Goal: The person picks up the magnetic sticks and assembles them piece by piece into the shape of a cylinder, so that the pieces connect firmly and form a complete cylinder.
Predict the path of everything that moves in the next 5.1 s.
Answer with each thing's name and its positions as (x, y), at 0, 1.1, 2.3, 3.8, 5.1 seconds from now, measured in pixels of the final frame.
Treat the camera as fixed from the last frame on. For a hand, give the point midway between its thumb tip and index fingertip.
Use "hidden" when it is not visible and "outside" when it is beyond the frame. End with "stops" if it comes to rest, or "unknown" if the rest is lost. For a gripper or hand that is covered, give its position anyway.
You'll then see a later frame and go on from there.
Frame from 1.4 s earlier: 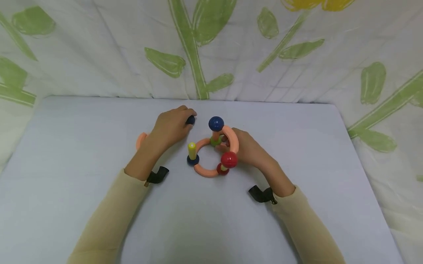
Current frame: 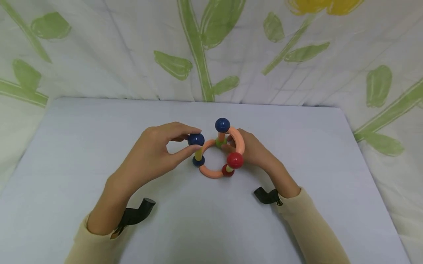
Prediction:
left hand: (196, 143) (200, 151) (198, 149) (182, 141) (163, 144)

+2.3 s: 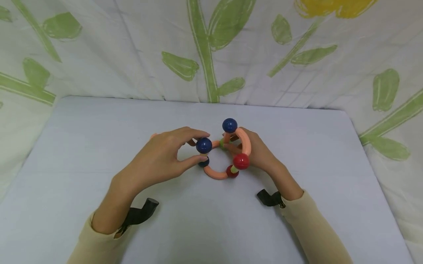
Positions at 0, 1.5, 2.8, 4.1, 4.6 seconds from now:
curved peach magnetic stick: hidden hidden (169, 145) (191, 111) (205, 116)
left hand: (204, 150) (188, 141) (168, 144) (192, 110) (205, 117)

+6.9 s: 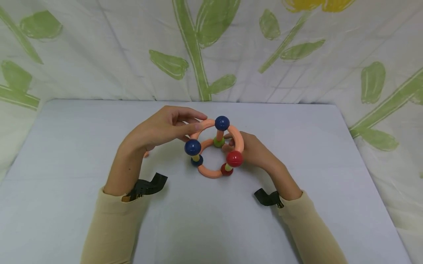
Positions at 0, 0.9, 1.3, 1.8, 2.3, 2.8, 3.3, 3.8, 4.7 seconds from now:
blue magnetic ball: (193, 147) (193, 147) (193, 147) (194, 147) (192, 139) (194, 139) (193, 135) (192, 125) (198, 114)
curved peach magnetic stick: (201, 126) (201, 126) (201, 126) (201, 126) (203, 122) (205, 121) (206, 120) (211, 115) (219, 113)
ring structure of magnetic sticks and balls: (216, 150) (216, 150) (216, 150) (215, 149) (213, 146) (215, 146) (213, 145) (211, 142) (213, 139)
left hand: (200, 123) (194, 118) (190, 162) (194, 165) (193, 159) (195, 158) (195, 155) (196, 146) (201, 136)

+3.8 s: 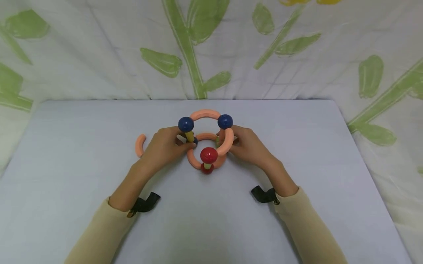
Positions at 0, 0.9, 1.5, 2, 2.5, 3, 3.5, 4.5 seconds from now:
blue magnetic ball: (186, 124) (192, 113) stops
curved peach magnetic stick: (206, 114) (214, 111) stops
curved peach magnetic stick: (139, 144) (139, 144) (139, 144) (139, 144) (140, 143) (140, 141) (143, 145) (160, 140)
left hand: (191, 145) (196, 135) (197, 136) (192, 134) (162, 133) (140, 138) (142, 143) (157, 138)

